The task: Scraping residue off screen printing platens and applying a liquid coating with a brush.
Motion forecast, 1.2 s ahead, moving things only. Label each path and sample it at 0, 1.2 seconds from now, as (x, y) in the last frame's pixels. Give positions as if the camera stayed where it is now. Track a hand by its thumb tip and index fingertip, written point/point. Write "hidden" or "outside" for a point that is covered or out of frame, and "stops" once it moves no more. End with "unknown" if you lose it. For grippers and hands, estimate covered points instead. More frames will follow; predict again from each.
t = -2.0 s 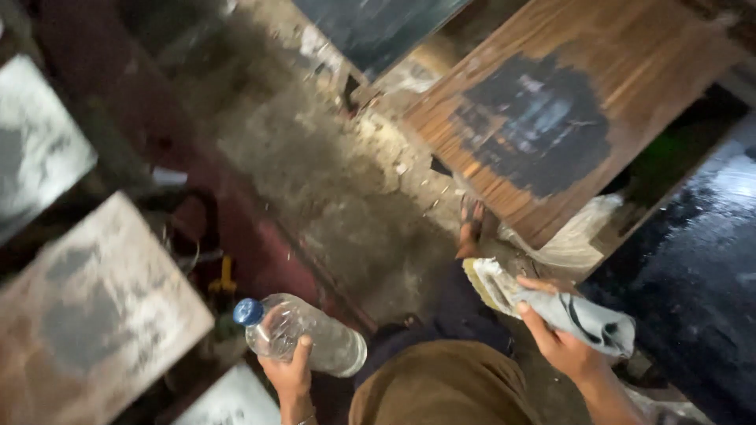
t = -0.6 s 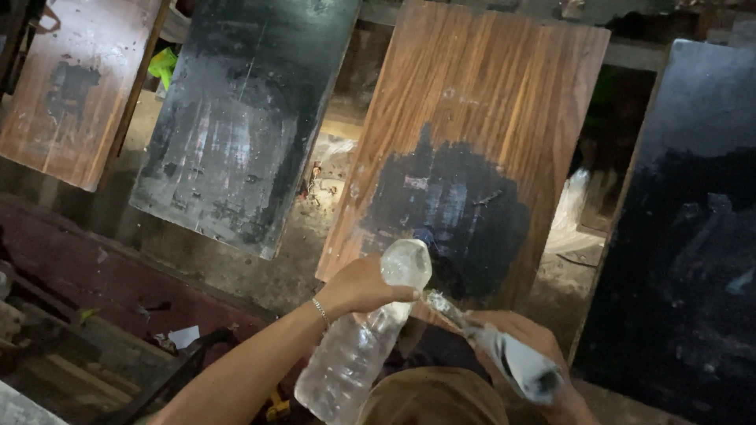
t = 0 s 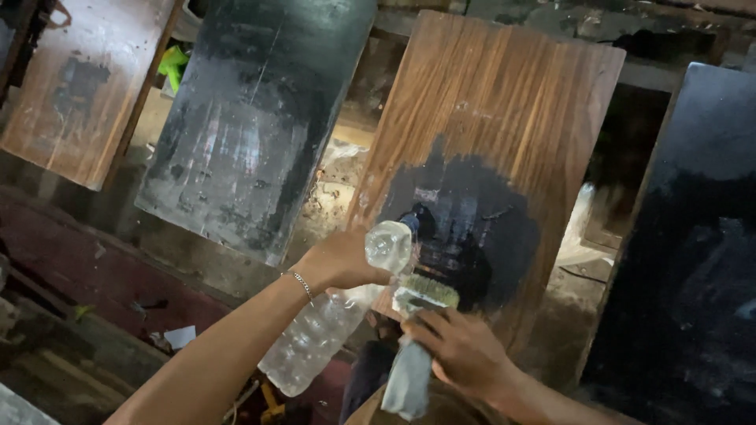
clear plastic bottle with blue cap: (334, 313) (356, 198)
wide brush with grey cloth-wrapped handle: (416, 342) (491, 271)
left hand: (404, 286)/(365, 244) (402, 215)/(413, 168)
right hand: (435, 347)/(415, 322) (469, 270)/(497, 257)

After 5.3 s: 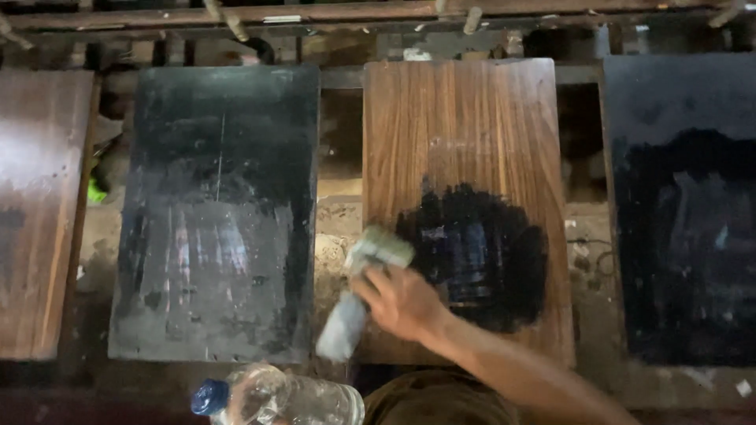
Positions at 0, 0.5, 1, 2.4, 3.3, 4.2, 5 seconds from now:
clear plastic bottle with blue cap: hidden hidden (203, 396) (68, 307) (71, 258) (137, 333) (47, 413)
wide brush with grey cloth-wrapped handle: (361, 293) (414, 322) (551, 366) (141, 408) (141, 403) outside outside
right hand: (378, 297)/(364, 282) (438, 331)/(428, 315) (529, 377)/(548, 360) (128, 392)/(140, 378) (126, 391)/(145, 375) outside/(195, 412) outside/(243, 420)

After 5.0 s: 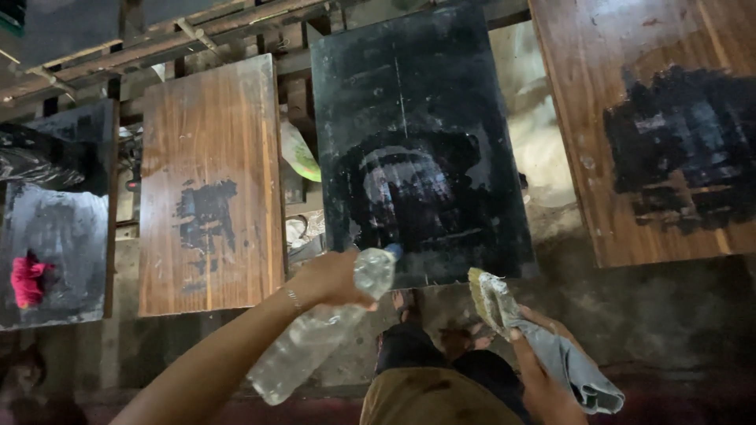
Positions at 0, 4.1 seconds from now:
clear plastic bottle with blue cap: (319, 331) (335, 424)
wide brush with grey cloth-wrapped handle: (541, 342) (539, 237)
left hand: (375, 309)/(359, 258) outside/(321, 393)
right hand: (513, 331)/(520, 311) (516, 242)/(532, 231)

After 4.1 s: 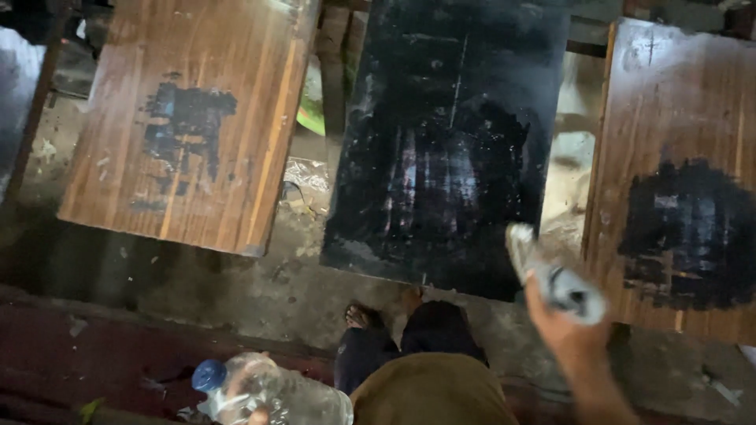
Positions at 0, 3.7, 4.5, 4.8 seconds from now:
clear plastic bottle with blue cap: (279, 396) hidden (57, 289) (23, 234)
wide brush with grey cloth-wrapped handle: (553, 277) (529, 191) (292, 192) (223, 183)
right hand: (529, 274)/(548, 269) (516, 213)/(530, 205) (272, 196)/(279, 184) (200, 180)/(212, 165)

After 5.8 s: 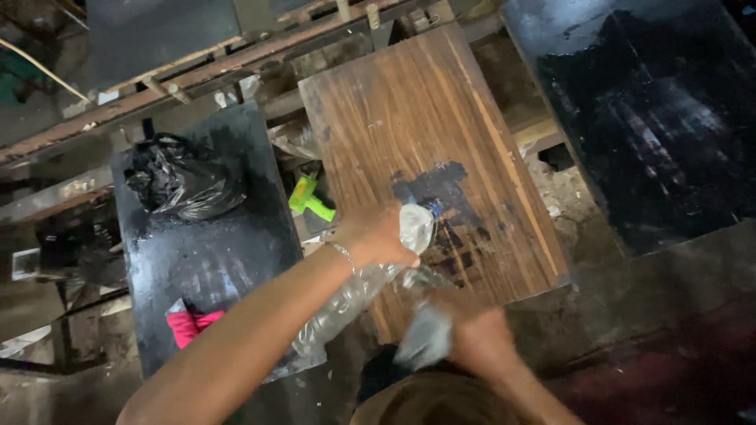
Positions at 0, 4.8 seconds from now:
wide brush with grey cloth-wrapped handle: (425, 319) (513, 122)
right hand: (433, 326)/(429, 308) (503, 142)/(504, 126)

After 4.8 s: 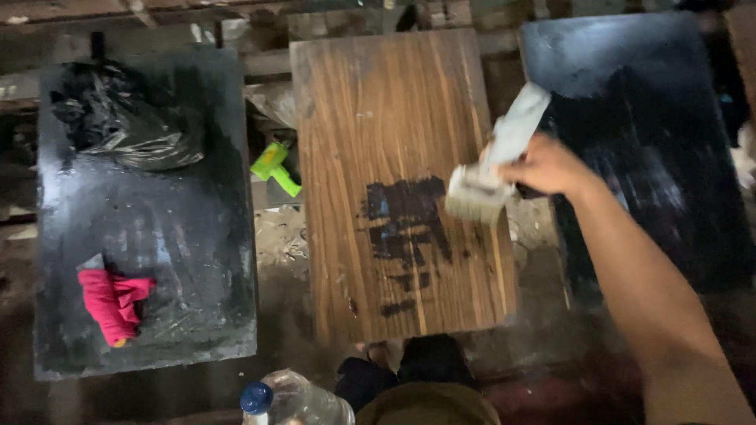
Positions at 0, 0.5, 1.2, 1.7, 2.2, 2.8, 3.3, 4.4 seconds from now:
wide brush with grey cloth-wrapped handle: (499, 156) (398, 238) (343, 220) (177, 331) (137, 298) (98, 165) (81, 306) (164, 318)
scraper wrapped in pink cloth: (112, 302) (112, 302) (112, 302) (112, 302) (101, 302) (79, 198) (70, 183) (70, 183)
right hand: (483, 173)/(488, 156) (407, 218)/(395, 216) (321, 216)/(323, 201) (158, 337)/(168, 316) (101, 326)/(120, 304) (73, 185)/(88, 148) (58, 293)/(71, 297) (133, 318)/(147, 299)

